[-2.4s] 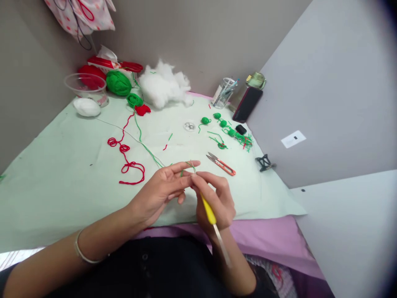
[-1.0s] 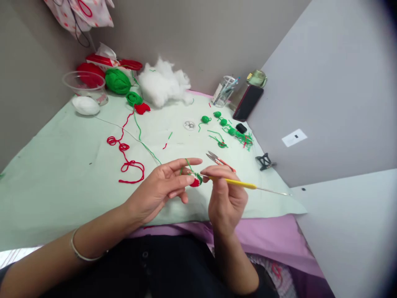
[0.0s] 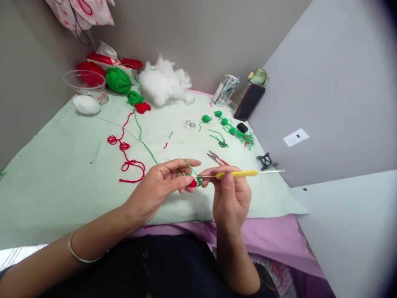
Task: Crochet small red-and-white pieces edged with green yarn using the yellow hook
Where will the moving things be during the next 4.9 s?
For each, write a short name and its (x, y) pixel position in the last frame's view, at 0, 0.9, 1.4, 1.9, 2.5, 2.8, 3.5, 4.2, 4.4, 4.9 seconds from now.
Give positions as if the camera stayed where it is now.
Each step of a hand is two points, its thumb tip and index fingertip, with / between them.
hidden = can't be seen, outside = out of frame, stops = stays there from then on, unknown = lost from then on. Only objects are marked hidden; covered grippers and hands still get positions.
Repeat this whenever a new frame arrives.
yellow-handled crochet hook: (238, 174) (239, 196) (215, 202) (233, 172) (223, 222) (221, 214) (207, 215) (208, 211) (240, 180) (238, 174)
small red, white and green crochet piece: (195, 181) (188, 173) (192, 182) (195, 180) (186, 174) (186, 177) (195, 176) (192, 178) (189, 176) (192, 178)
left hand: (196, 177)/(199, 163) (193, 168)/(196, 159) (196, 171)/(201, 163) (197, 174)/(202, 163) (191, 174)/(194, 152) (187, 178)/(198, 159) (198, 178)/(198, 158) (198, 173)/(202, 161) (193, 172)/(197, 160) (194, 177)/(198, 162)
right hand: (225, 173)/(213, 173) (215, 184)/(206, 175) (202, 182)/(197, 175) (222, 170)/(211, 170) (200, 197)/(194, 186) (203, 192)/(195, 182) (196, 187)/(191, 180) (200, 184)/(195, 176) (222, 175)/(212, 172) (223, 172)/(212, 171)

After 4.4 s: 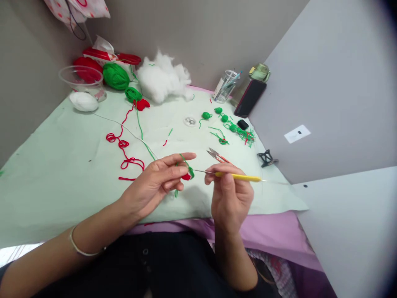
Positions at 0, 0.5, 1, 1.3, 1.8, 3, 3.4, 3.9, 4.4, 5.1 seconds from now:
yellow-handled crochet hook: (240, 177) (238, 171) (242, 193) (241, 180) (238, 190) (241, 174) (239, 204) (241, 194) (223, 202) (238, 183)
small red, white and green crochet piece: (188, 174) (192, 176) (187, 170) (189, 170) (189, 169) (194, 174) (194, 169) (192, 168) (193, 170) (195, 177)
left hand: (193, 169)/(197, 157) (194, 174)/(198, 159) (188, 174)/(193, 157) (194, 173)/(193, 156) (196, 172)/(194, 152) (197, 173)/(198, 155) (196, 170)/(197, 157) (193, 170)/(197, 156) (197, 172)/(195, 151) (202, 174)/(206, 159)
right hand: (222, 173)/(211, 170) (223, 170)/(212, 169) (214, 183)/(204, 175) (221, 172)/(210, 168) (212, 179)/(205, 173) (227, 171)/(215, 170) (213, 186)/(206, 177) (217, 179)/(208, 174) (200, 181)/(199, 173) (215, 173)/(207, 170)

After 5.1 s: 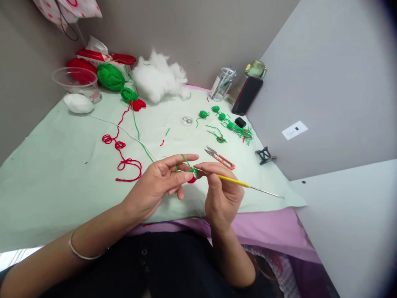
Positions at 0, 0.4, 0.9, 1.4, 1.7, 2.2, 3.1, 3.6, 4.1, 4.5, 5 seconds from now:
yellow-handled crochet hook: (234, 181) (238, 184) (225, 177) (196, 208) (221, 181) (237, 178) (230, 198) (257, 183) (21, 222) (74, 207) (118, 195)
small red, white and green crochet piece: (192, 175) (189, 171) (191, 172) (176, 175) (180, 172) (189, 183) (190, 187) (185, 194) (22, 197) (73, 187) (116, 178)
orange thread snips: (221, 159) (221, 159) (221, 159) (221, 159) (221, 159) (221, 159) (221, 159) (221, 159) (217, 155) (219, 155) (152, 132)
left hand: (199, 173)/(202, 158) (196, 168)/(200, 158) (198, 165)/(198, 151) (184, 165)/(184, 143) (183, 171)/(177, 135) (197, 185)/(198, 151) (197, 180)/(200, 158) (196, 186)/(198, 176) outside/(20, 164) unknown
right hand: (212, 172)/(203, 169) (212, 174)/(206, 168) (200, 170)/(193, 164) (189, 175)/(180, 170) (197, 168)/(184, 166) (212, 168)/(199, 167) (202, 177)/(192, 172) (230, 176)/(216, 175) (222, 155)/(222, 155) (222, 160)/(220, 160) (132, 148)/(136, 141)

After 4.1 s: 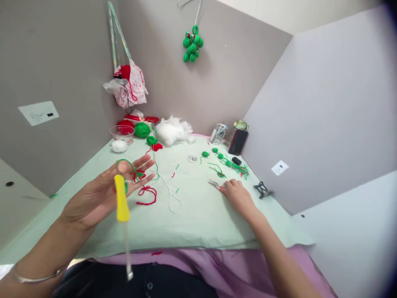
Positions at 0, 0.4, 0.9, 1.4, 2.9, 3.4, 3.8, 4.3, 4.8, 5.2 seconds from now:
yellow-handled crochet hook: (122, 199) (139, 198) (157, 196) (169, 174) (127, 167) (207, 163) (208, 161) (215, 157) (211, 164) (204, 170)
small red, white and green crochet piece: (125, 187) (141, 187) (157, 186) (160, 171) (132, 165) (188, 167) (189, 172) (188, 173) (184, 167) (184, 167)
orange thread snips: (218, 187) (220, 187) (175, 164) (170, 160) (181, 162) hidden hidden hidden hidden hidden
right hand: (222, 187)/(222, 187) (222, 191)/(220, 191) (164, 172)/(164, 169) (158, 163)/(157, 164) (176, 165)/(177, 163) (197, 161)/(192, 155) (197, 158)/(192, 157) (207, 152)/(204, 157) (199, 161)/(195, 165) (191, 167)/(187, 170)

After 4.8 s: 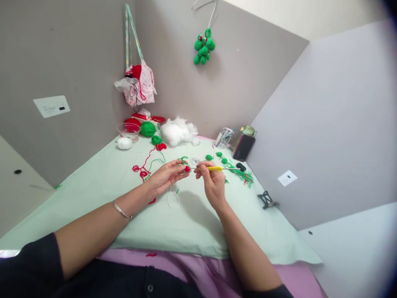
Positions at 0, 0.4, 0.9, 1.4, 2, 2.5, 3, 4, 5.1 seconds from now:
yellow-handled crochet hook: (214, 169) (207, 174) (201, 177) (206, 184) (210, 168) (215, 165) (215, 165) (209, 174) (213, 164)
small red, white and green crochet piece: (186, 169) (186, 169) (185, 169) (189, 168) (193, 170) (206, 169) (197, 168) (190, 167) (187, 172)
left hand: (186, 167)/(186, 164) (187, 167)/(186, 163) (185, 163)/(182, 163) (188, 164)/(185, 166) (192, 172)/(193, 174) (187, 164)/(183, 170) (180, 149)/(183, 162) (191, 169)/(193, 169) (188, 174)/(181, 173)
right hand: (202, 164)/(197, 168) (194, 170)/(189, 172) (192, 171)/(185, 167) (194, 173)/(187, 169) (200, 165)/(193, 166) (211, 162)/(203, 167) (204, 163)/(199, 164) (196, 169)/(191, 166) (206, 161)/(201, 166)

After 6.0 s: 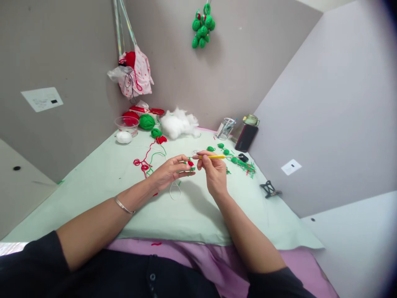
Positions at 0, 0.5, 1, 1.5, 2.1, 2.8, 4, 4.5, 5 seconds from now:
yellow-handled crochet hook: (216, 157) (215, 161) (212, 161) (209, 165) (210, 166) (214, 160) (227, 193) (222, 208) (236, 213)
small red, white and green crochet piece: (191, 166) (190, 167) (193, 165) (192, 165) (193, 170) (199, 168) (197, 189) (188, 186) (189, 189)
left hand: (193, 167)/(189, 164) (192, 160)/(188, 166) (192, 163)/(191, 163) (190, 159)/(189, 161) (193, 165)/(192, 167) (186, 159)/(184, 158) (180, 172)/(175, 184) (194, 182)/(199, 178) (195, 187)/(199, 177)
right hand: (203, 155)/(198, 154) (201, 157)/(196, 156) (197, 158)/(195, 157) (193, 161)/(196, 159) (193, 166)/(197, 162) (198, 162)/(203, 161) (202, 186)/(206, 188) (204, 194)/(198, 187) (220, 196)/(211, 190)

